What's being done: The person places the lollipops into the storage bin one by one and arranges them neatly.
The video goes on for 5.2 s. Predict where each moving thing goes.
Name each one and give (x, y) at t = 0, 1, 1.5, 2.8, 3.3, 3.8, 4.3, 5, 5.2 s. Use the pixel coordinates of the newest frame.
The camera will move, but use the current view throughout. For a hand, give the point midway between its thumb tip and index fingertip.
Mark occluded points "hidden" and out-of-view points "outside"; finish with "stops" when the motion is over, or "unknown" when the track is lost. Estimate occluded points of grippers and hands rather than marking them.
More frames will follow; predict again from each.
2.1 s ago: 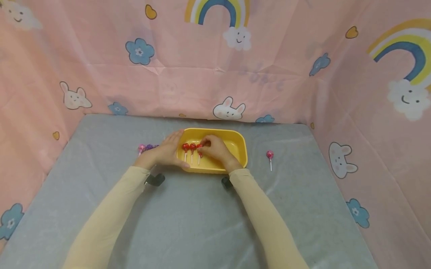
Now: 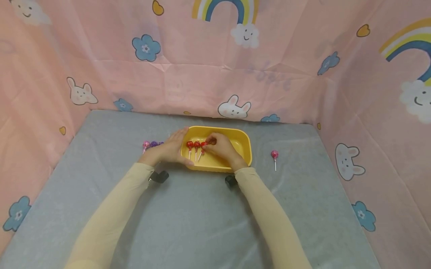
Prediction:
right hand: (211, 144) (213, 143) (224, 138) (280, 144) (282, 151) (281, 152) stops

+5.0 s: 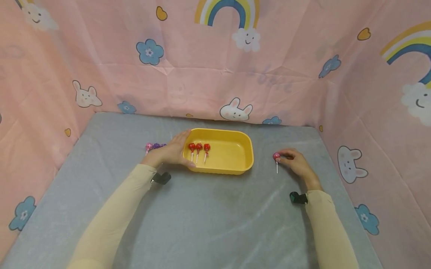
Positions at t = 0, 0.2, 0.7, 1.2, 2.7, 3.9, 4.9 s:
pink lollipop: (277, 158) (276, 158) (276, 159) (277, 159) (278, 156) (269, 146) (256, 141)
right hand: (282, 156) (282, 156) (282, 156) (282, 156) (283, 153) (273, 143) (260, 138)

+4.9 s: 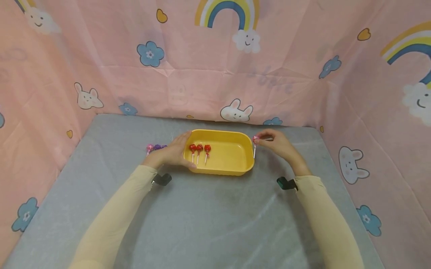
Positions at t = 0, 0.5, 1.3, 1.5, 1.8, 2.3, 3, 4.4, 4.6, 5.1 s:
pink lollipop: (256, 142) (248, 140) (234, 140) (231, 140) (227, 140) (221, 141) (215, 143) (213, 151) stops
right hand: (260, 139) (252, 138) (238, 138) (236, 138) (232, 138) (226, 139) (220, 142) (219, 148) stops

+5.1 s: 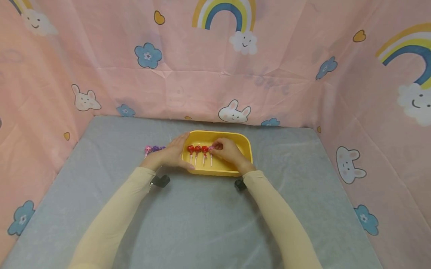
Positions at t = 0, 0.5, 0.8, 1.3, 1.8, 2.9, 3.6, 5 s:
right hand: (217, 149) (217, 149) (217, 148) (221, 146) (228, 142) (250, 151) stops

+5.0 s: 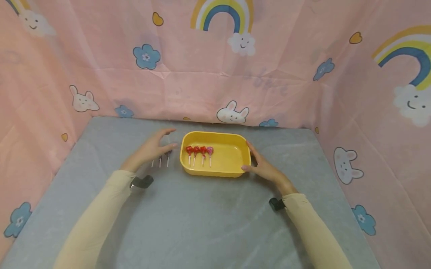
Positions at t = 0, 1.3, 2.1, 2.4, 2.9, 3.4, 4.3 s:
pink lollipop: (146, 152) (146, 152) (146, 152) (146, 152) (146, 152) (146, 149) (164, 139)
left hand: (183, 137) (153, 141) (156, 148) (156, 148) (157, 148) (156, 145) (174, 136)

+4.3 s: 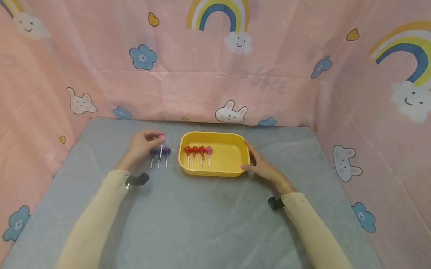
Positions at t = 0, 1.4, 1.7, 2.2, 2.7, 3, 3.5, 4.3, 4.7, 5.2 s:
pink lollipop: (162, 140) (190, 135) (194, 134) (198, 135) (201, 135) (204, 136) (207, 136) (213, 139) (215, 140) (217, 142)
left hand: (172, 137) (199, 132) (203, 131) (207, 132) (210, 132) (213, 132) (216, 134) (222, 136) (224, 137) (226, 140)

